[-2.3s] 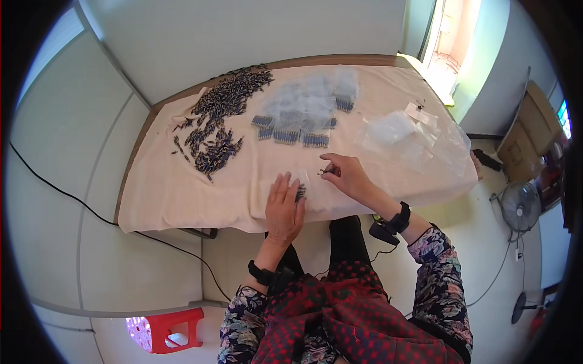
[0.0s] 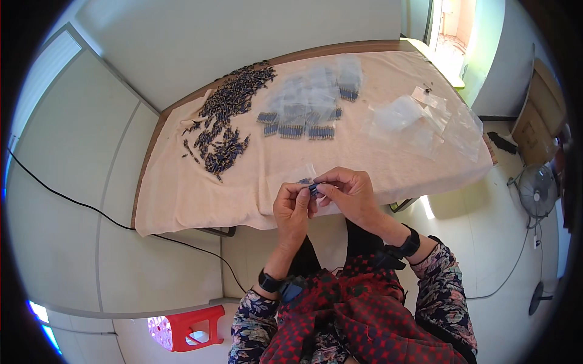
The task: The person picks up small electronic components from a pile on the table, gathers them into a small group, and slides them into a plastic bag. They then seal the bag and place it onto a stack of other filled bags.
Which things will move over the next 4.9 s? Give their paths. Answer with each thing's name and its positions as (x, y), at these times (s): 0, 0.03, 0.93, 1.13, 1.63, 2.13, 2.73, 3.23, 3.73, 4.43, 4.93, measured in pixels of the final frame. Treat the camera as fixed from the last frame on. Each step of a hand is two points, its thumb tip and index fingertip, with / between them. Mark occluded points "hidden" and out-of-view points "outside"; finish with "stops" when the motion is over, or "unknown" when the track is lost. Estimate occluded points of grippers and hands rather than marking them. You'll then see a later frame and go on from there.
clear zip bag with components: (306, 176) (306, 176) (309, 172) (308, 173) (303, 189) (304, 189) (306, 186) (303, 185) (305, 185) hidden hidden
small bunch of blue components: (312, 187) (313, 187) (326, 164) (324, 165) (310, 172) (306, 179) (307, 182) hidden hidden hidden hidden
left hand: (302, 189)/(303, 186) (300, 187)/(300, 183) (315, 173)/(302, 175) (309, 173)/(300, 176) (299, 176)/(300, 180) (300, 176)/(300, 181) (299, 180)/(299, 178) (299, 196)/(291, 177) (301, 191)/(296, 172) (308, 189)/(303, 178) (308, 185)/(301, 175)
right hand: (321, 186)/(316, 180) (323, 184)/(318, 178) (330, 166)/(328, 161) (329, 168)/(326, 162) (315, 175)/(313, 170) (315, 181)/(311, 175) (312, 178)/(309, 174) (313, 178)/(310, 174) (313, 178)/(311, 177) (246, 176)/(245, 172) (234, 176)/(237, 173)

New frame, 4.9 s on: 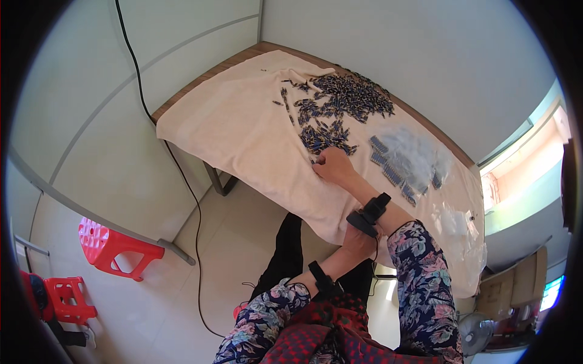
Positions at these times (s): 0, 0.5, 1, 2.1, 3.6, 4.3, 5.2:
single blue and gold component: (314, 162) (407, 194) (387, 217) (379, 212) hidden hidden hidden
right hand: (317, 164)/(320, 163) (402, 203)/(399, 197) (390, 219)/(389, 216) (383, 216)/(382, 213) (382, 228)/(386, 226) (391, 213)/(394, 212) (394, 213)/(396, 210)

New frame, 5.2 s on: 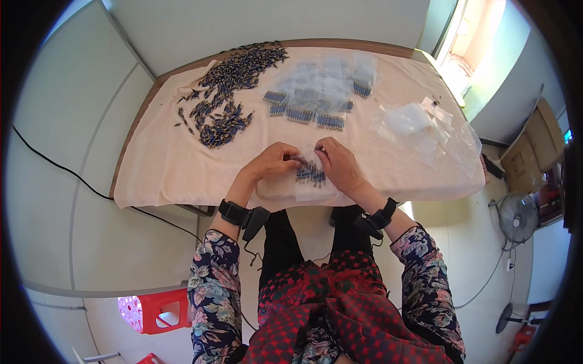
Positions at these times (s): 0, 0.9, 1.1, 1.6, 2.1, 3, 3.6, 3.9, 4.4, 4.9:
clear zip bag with components: (310, 171) (315, 177) (313, 176) (313, 178) (308, 169) (368, 79) (359, 80) (367, 82) (366, 76) (362, 73)
left hand: (300, 167)/(300, 167) (301, 171)/(303, 169) (303, 170)/(306, 168) (300, 168)/(297, 170) (300, 164)/(301, 159) (280, 178)/(281, 158) (279, 182)/(279, 167) stops
right hand: (319, 151)/(320, 148) (321, 151)/(322, 147) (320, 150)/(321, 147) (320, 151)/(321, 148) (321, 150)/(320, 139) (375, 73)/(371, 75) (362, 77)/(366, 72) (376, 84)/(390, 69) (365, 101)/(367, 87) (361, 91)/(355, 81)

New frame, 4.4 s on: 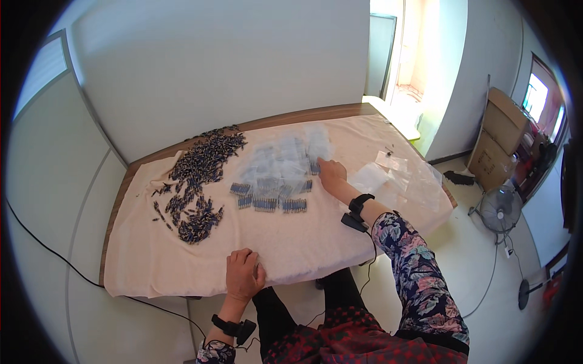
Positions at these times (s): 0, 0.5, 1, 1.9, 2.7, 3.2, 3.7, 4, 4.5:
empty clear zip bag: hidden hidden hidden (382, 189) (310, 261) (292, 297) (295, 286) (283, 289) (272, 300)
right hand: (321, 173)/(321, 159) (316, 165)/(309, 156) (362, 163)/(356, 152) (387, 188)/(390, 189) (316, 256)/(314, 259) (281, 268)/(289, 278) (296, 251)/(294, 261) (297, 258)/(293, 260) (286, 310)/(281, 298)

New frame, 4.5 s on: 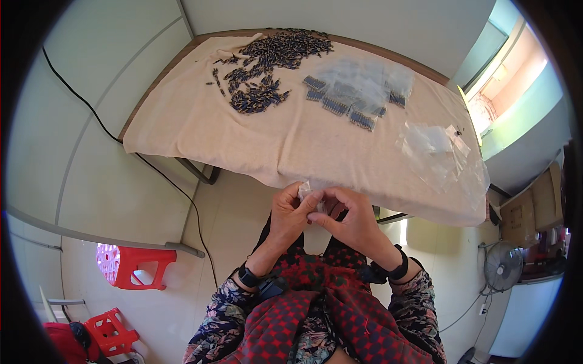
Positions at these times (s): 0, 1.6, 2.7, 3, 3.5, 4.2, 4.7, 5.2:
empty clear zip bag: (310, 195) (336, 180) (330, 171) (324, 160) (331, 160) stops
left hand: (318, 190)/(318, 199) (325, 199)/(320, 197) (323, 188)/(322, 178) (325, 185)/(321, 174) (316, 170)/(313, 152) (314, 174)/(314, 157) (314, 172)/(315, 154) (315, 171)/(314, 151)
right hand: (318, 213)/(319, 197) (349, 190)/(351, 180) (341, 170)/(343, 165) (330, 159)/(332, 152) (338, 152)/(340, 140) (356, 148)/(359, 147) (348, 158)/(350, 159) (359, 149)/(357, 144)

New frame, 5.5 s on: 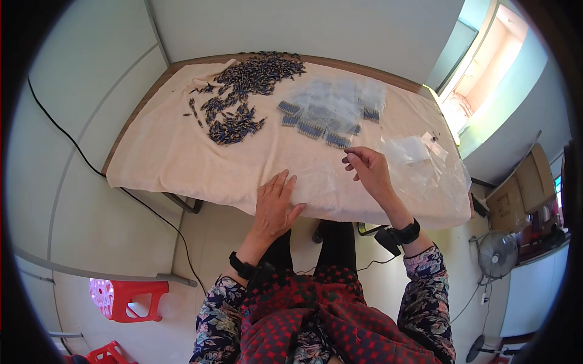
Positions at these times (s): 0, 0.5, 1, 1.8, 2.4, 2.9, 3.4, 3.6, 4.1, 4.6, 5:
handful of blue and gold components: hidden hidden hidden (254, 136) (278, 141) (281, 162) (278, 192) (276, 196) (278, 208) (300, 211) (309, 215)
right hand: (350, 156)/(346, 150) (285, 149)/(281, 140) (242, 135)/(232, 112) (253, 145)/(252, 138) (275, 137)/(274, 136) (279, 153)/(275, 153) (287, 171)/(277, 162) (295, 179)/(285, 168) (301, 201)/(293, 188) (323, 219)/(324, 210) (312, 219)/(309, 210)

